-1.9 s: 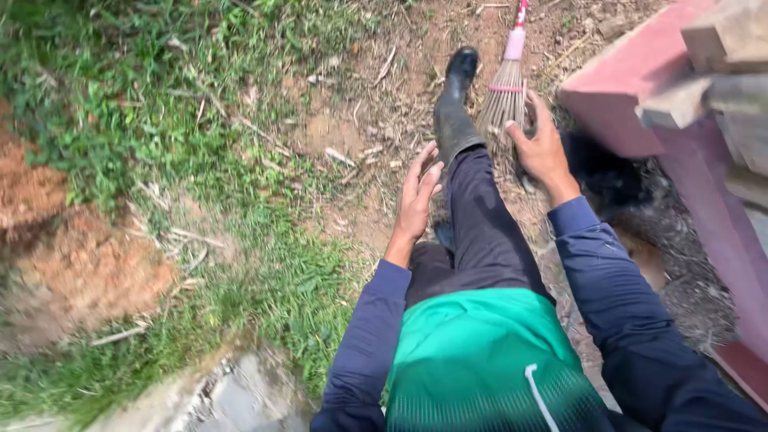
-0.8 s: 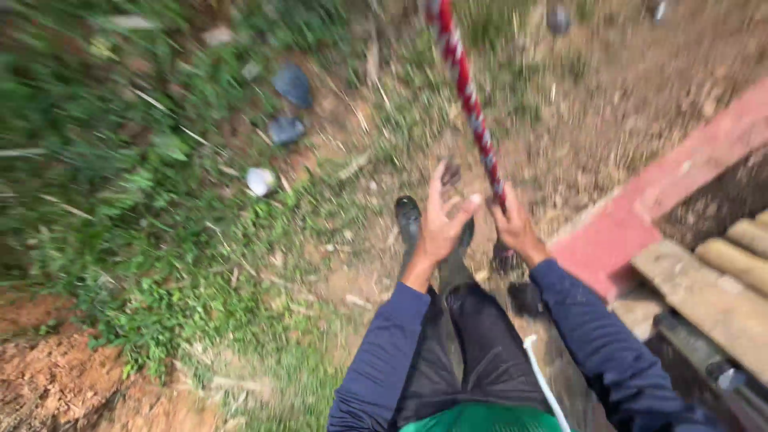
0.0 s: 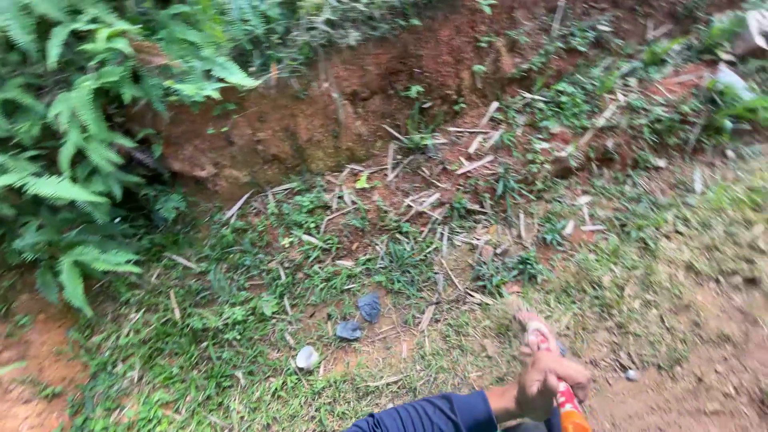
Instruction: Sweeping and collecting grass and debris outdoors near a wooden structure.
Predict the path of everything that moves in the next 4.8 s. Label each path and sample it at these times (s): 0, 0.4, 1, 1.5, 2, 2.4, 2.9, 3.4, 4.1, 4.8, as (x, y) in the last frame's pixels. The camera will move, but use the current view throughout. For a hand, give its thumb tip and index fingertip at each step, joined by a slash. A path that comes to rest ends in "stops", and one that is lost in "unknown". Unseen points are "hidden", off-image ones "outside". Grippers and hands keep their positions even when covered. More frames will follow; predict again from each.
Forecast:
stick broom with red floral handle: (550, 362) (685, 226) outside outside outside outside outside outside outside outside
left hand: (551, 383)/(571, 403) (709, 223)/(690, 257) outside outside outside outside outside outside outside outside
right hand: (532, 386)/(532, 375) (665, 237)/(655, 234) (754, 150)/(747, 152) (759, 107)/(758, 112) outside outside outside outside outside outside

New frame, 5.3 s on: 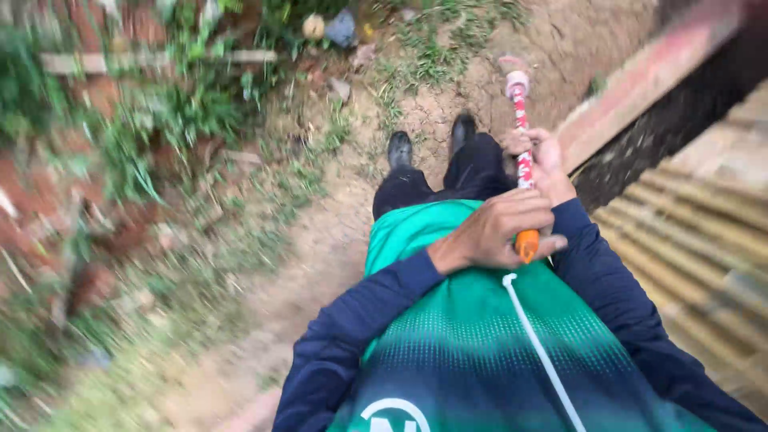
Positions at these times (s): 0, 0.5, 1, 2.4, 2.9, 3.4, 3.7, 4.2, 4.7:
stick broom with red floral handle: (522, 138) (467, 108) (413, 180) (194, 292) (147, 353) (148, 403) (173, 356) (190, 414) (203, 380)
left hand: (565, 249)/(539, 236) (528, 127)/(522, 132) (484, 207)/(477, 226) (173, 357)/(183, 355) (124, 427)/(142, 426) (103, 430)/(122, 430) (201, 391)/(204, 408) outside outside
right hand: (525, 130)/(524, 134) (464, 113)/(469, 111) (412, 159)/(418, 158) (222, 252)/(226, 254) (181, 318)/(183, 316) (178, 372)/(179, 373) (183, 346)/(181, 345) (219, 382)/(217, 385) (234, 319)/(233, 322)

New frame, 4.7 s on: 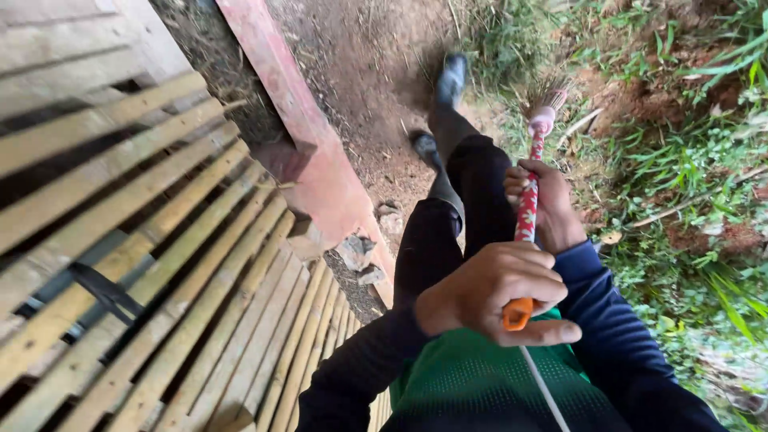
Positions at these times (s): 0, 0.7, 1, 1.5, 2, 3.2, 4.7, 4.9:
stick broom with red floral handle: (532, 178) outside outside hidden outside hidden hidden hidden
right hand: (521, 156)/(524, 167) outside outside outside outside outside outside outside

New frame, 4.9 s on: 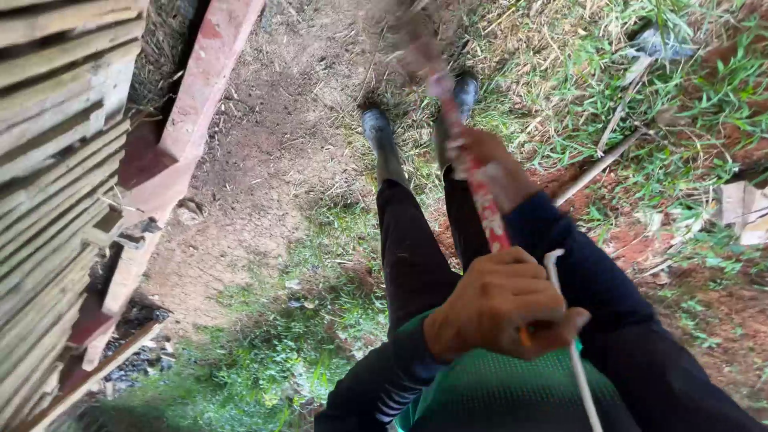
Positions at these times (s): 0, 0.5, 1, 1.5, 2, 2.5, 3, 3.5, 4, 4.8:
stick broom with red floral handle: (468, 156) (609, 204) outside (716, 106) outside outside outside outside outside outside
left hand: (585, 324)/(547, 327) (701, 408)/(642, 372) outside outside outside outside outside outside outside outside
right hand: (457, 135)/(454, 141) (574, 184)/(570, 196) outside (611, 116)/(609, 122) outside (683, 79)/(687, 81) outside outside outside unknown

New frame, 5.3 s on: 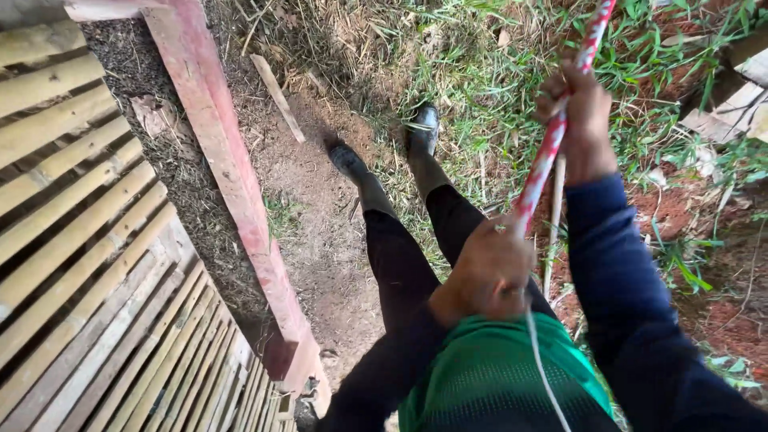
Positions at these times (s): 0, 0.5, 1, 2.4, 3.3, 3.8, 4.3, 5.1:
stick broom with red floral handle: (570, 94) (530, 111) (438, 98) (532, 100) outside outside outside hidden
left hand: (534, 296)/(518, 286) (599, 390)/(602, 365) (565, 326)/(532, 317) (390, 238)/(386, 235) (363, 132)/(358, 131) (364, 84)/(360, 83) outside outside
right hand: (565, 60)/(559, 57) (529, 86)/(507, 68) (428, 76)/(414, 67) (544, 110)/(502, 99) outside outside outside unknown

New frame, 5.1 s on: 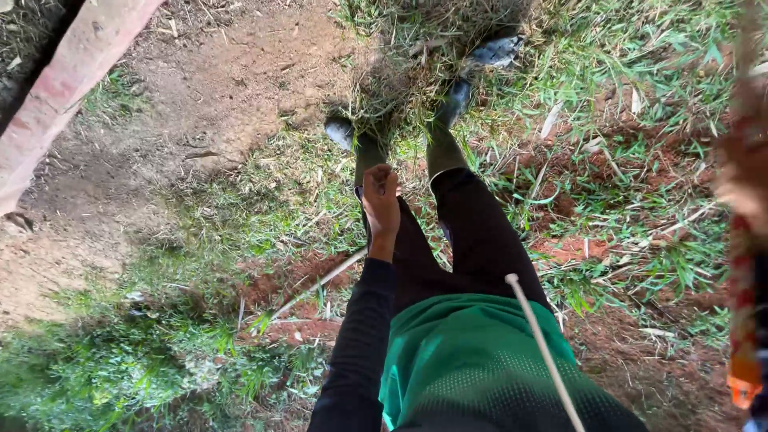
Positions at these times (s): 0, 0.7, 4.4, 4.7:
stick broom with red floral handle: (684, 209) (762, 209) hidden outside

